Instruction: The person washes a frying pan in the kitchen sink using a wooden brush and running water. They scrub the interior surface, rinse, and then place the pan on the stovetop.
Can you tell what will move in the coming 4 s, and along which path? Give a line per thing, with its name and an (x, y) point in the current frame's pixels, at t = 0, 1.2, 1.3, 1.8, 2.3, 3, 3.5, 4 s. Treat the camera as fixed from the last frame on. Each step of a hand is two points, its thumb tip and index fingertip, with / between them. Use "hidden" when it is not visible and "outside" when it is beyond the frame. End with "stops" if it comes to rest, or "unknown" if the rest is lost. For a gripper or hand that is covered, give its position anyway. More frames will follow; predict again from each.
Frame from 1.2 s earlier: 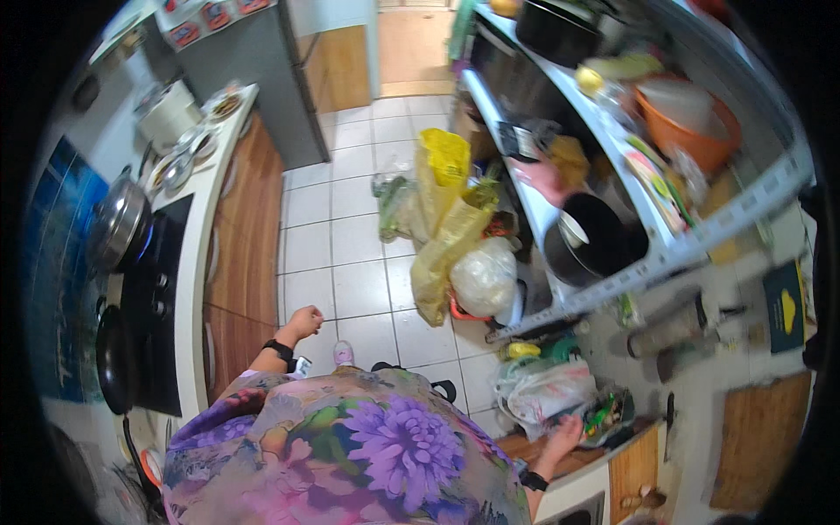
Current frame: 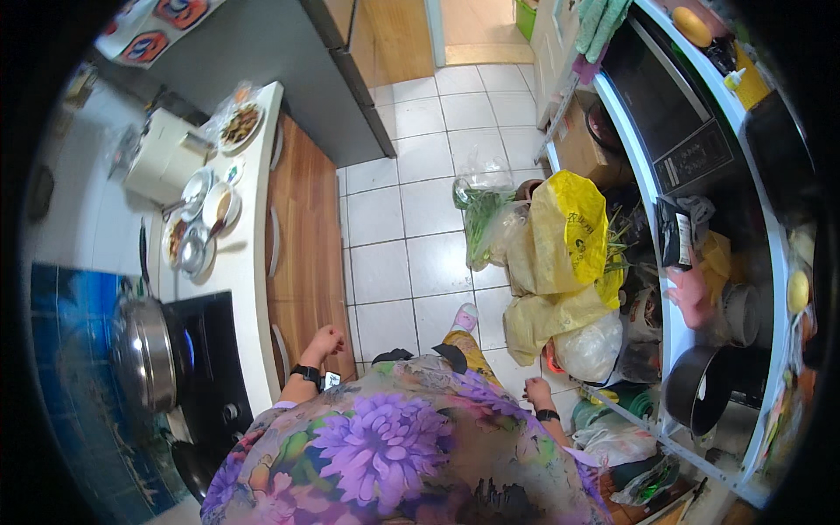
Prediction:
clear plastic bag of bean sprouts: (504, 234) (508, 232) (508, 231) (512, 213) (490, 268) (524, 430) (529, 516) outside
left hand: (343, 331)/(343, 335) (361, 251)/(358, 254) (364, 250)/(361, 254) (413, 212)/(409, 211) (480, 213)/(476, 200) (573, 424)/(593, 401) outside/(592, 524) outside
right hand: (526, 379)/(525, 385) (513, 226)/(511, 232) (515, 227)/(510, 229) (522, 211)/(517, 214) (531, 274)/(522, 270) outside/(516, 521) outside outside

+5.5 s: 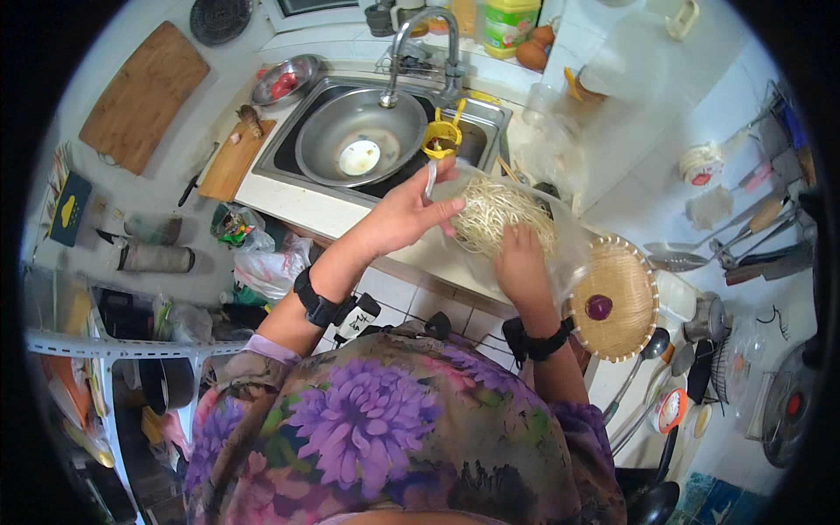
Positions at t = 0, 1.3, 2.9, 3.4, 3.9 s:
clear plastic bag of bean sprouts: (505, 223) (507, 208) hidden (459, 239) (459, 239)
right hand: (497, 246)/(505, 221) (531, 241)/(543, 200) (354, 260)/(362, 228) (361, 282)/(366, 248) (345, 308)/(357, 276)

